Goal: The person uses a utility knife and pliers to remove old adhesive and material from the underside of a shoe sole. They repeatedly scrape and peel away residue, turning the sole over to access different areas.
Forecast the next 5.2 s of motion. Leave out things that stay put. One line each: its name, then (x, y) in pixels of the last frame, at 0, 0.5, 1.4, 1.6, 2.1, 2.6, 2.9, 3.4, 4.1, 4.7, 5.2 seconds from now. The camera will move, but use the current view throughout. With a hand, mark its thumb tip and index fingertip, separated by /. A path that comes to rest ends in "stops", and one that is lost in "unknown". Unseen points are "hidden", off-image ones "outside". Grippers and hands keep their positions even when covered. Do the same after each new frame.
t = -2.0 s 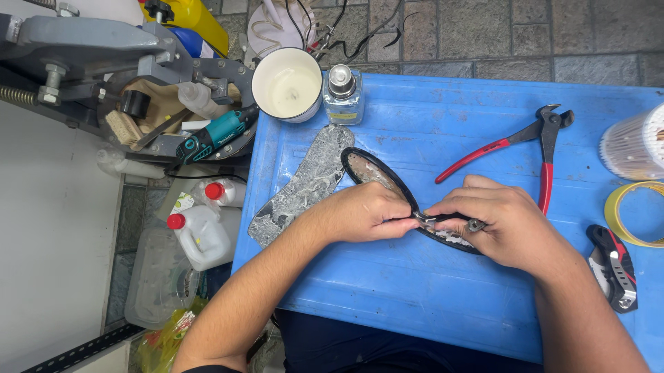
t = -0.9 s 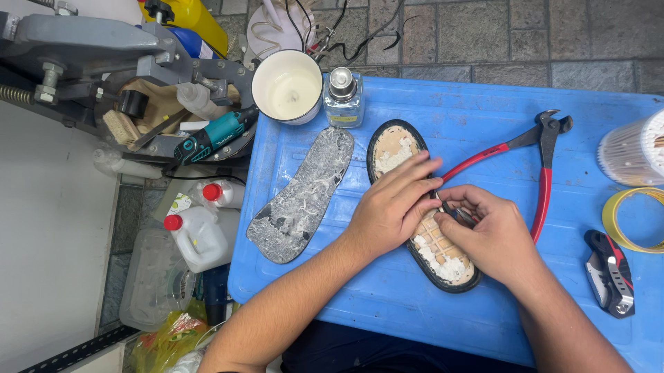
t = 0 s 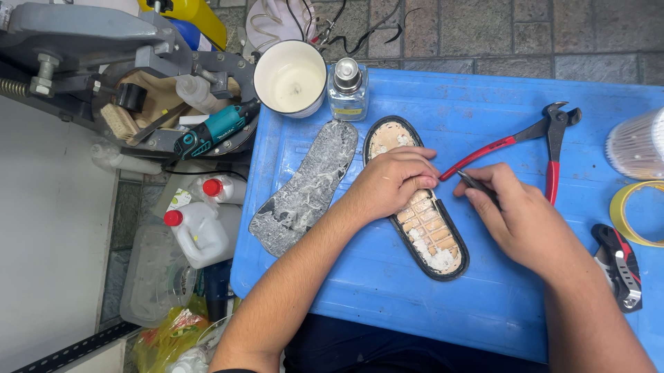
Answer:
slim gray utility knife: (483, 191) (461, 200) (501, 199) (514, 191) (508, 194) (469, 201) (469, 202) (469, 205) (465, 198) (487, 195) (495, 211)
left hand: (435, 182)/(435, 180) (434, 184)/(433, 184) (435, 184)/(427, 182) (433, 184)/(426, 182) (434, 186)/(434, 184) (437, 183)/(434, 181) (435, 185)/(432, 183) (436, 182)/(430, 180) (435, 182)/(429, 176) (433, 178)/(429, 176) (429, 173)/(423, 168)
right hand: (468, 198)/(469, 182) (451, 209)/(448, 192) (496, 209)/(488, 187) (503, 198)/(498, 175) (495, 200)/(496, 183) (459, 205)/(463, 194) (456, 206)/(461, 196) (455, 205)/(461, 199) (454, 203)/(462, 196) (477, 199)/(483, 188) (466, 198)/(478, 190)

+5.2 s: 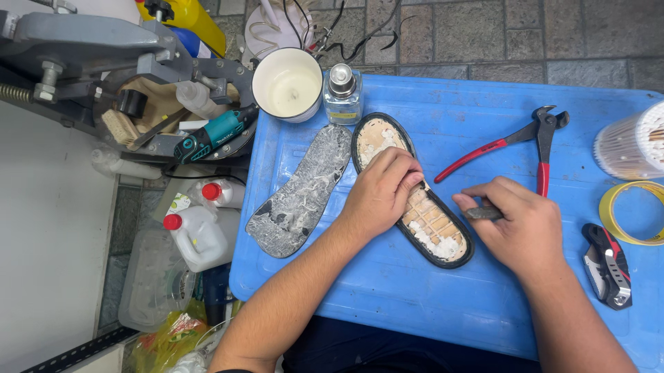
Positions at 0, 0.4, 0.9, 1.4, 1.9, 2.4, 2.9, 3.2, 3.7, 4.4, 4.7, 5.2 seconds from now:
tan shoe sole with black rim: (411, 193) (411, 194) (417, 189) (415, 196) (431, 200) (433, 207) (420, 233) (421, 236) (428, 213) (418, 183) (407, 179) (402, 177)
slim gray utility knife: (485, 212) (473, 187) (484, 187) (484, 187) (484, 187) (484, 187) (484, 187) (484, 187) (484, 187) (484, 187) (501, 194) (507, 191)
left hand: (421, 176)/(415, 171) (411, 185)/(409, 180) (416, 189)/(412, 185) (427, 200)/(411, 212) (441, 215)/(430, 208) (436, 225)/(415, 223) (423, 251)/(399, 259) (417, 248)/(390, 261) (428, 210)/(413, 219) (438, 203)/(438, 205) (431, 201)/(431, 198) (425, 198)/(425, 193)
right hand: (457, 200)/(469, 192) (459, 196)/(471, 176) (403, 236)/(432, 178) (422, 225)/(427, 187) (445, 216)/(444, 195) (456, 218)/(445, 204) (444, 246)/(435, 233) (445, 250)/(435, 236) (462, 229)/(462, 204) (445, 230)/(452, 202) (486, 205)/(481, 187) (485, 204)/(491, 183)

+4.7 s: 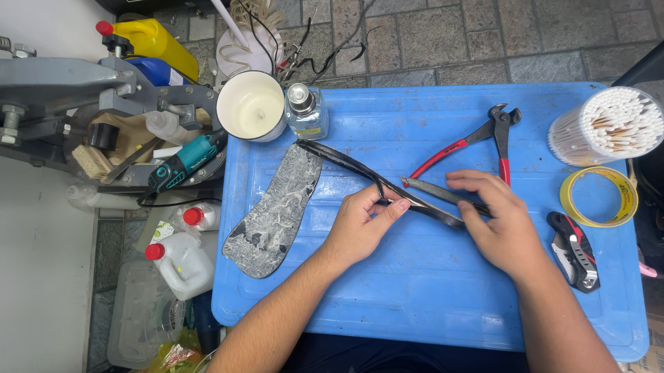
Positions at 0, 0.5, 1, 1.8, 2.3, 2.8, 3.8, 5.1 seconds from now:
tan shoe sole with black rim: (381, 184) (376, 183) (385, 179) (390, 183) (380, 201) (388, 229) (384, 237) (385, 244)
slim gray utility knife: (449, 196) (460, 191) (467, 205) (475, 210) (485, 204) (485, 205) (474, 198) (426, 215)
left hand: (405, 204)/(406, 201) (399, 201)/(400, 197) (405, 201)/(398, 192) (415, 215)/(408, 211) (430, 212)/(409, 208) (417, 205)/(413, 195) (399, 200)/(388, 196) (355, 173)/(349, 170)
right hand: (458, 203)/(451, 186) (459, 201)/(462, 180) (432, 220)/(439, 201) (439, 217)/(440, 201) (447, 212)/(447, 193) (452, 196)/(445, 196) (455, 195)/(455, 177) (422, 215)/(420, 195)

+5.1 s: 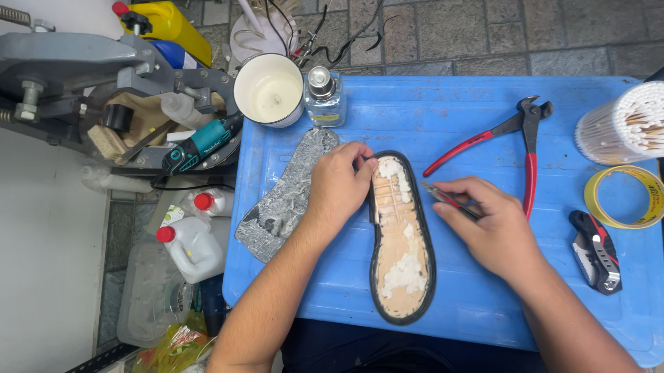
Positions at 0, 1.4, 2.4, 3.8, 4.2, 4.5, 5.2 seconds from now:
slim gray utility knife: (459, 204) (400, 182) (399, 191) (397, 182) (397, 187) (403, 193) (399, 176)
left hand: (372, 164)/(367, 160) (381, 222)/(388, 156) (383, 220)/(389, 155) (383, 212)/(385, 153) stops
right hand: (440, 210)/(439, 189) (397, 190)/(399, 177) (397, 199)/(399, 184) (394, 189)/(397, 179) (394, 195)/(397, 182) (403, 198)/(405, 186) (396, 185)/(403, 173)

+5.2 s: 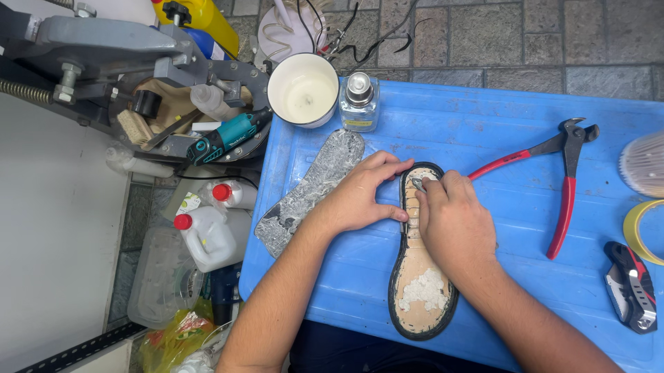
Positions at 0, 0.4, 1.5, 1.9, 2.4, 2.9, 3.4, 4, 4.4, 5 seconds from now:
slim gray utility knife: (422, 186) (417, 191) (423, 192) (418, 188) (416, 192) (417, 198) (429, 202) (435, 197) (426, 193) (427, 197)
right hand: (418, 195)/(426, 184) (416, 201)/(421, 190) (421, 197)/(427, 188) (417, 196)/(423, 184) (416, 204)/(420, 192) (418, 209)/(420, 194) (427, 208)/(427, 194) (430, 201)/(436, 190) (423, 202)/(432, 192) (424, 204)/(431, 194)

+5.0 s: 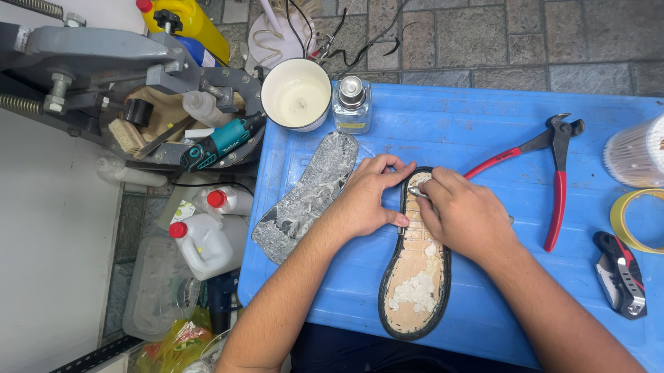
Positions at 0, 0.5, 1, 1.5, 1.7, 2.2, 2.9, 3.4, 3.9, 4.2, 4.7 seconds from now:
tan shoe sole with black rim: (418, 253) (415, 254) (412, 253) (410, 254) (409, 252) (408, 229) stops
slim gray utility knife: (424, 195) (432, 201) (432, 198) (432, 199) (452, 217) (448, 188) (441, 195) (444, 197) stops
left hand: (406, 230)/(417, 166) (406, 232)/(418, 168) (411, 226)/(409, 175) (405, 213)/(406, 197) (411, 210)/(406, 191) (397, 225)/(381, 227) (435, 275)/(414, 217) (433, 268)/(419, 225) (394, 198)/(393, 175) (391, 186)/(389, 178) (387, 174)/(384, 174)
right hand: (422, 202)/(428, 191) (422, 204)/(430, 196) (425, 205)/(429, 190) (426, 203)/(434, 192) (417, 213)/(429, 195) (418, 188)/(423, 177) (411, 190)/(419, 181) (410, 190)/(419, 182) (401, 200)/(422, 180) (403, 195)/(422, 182) (410, 190)/(424, 185)

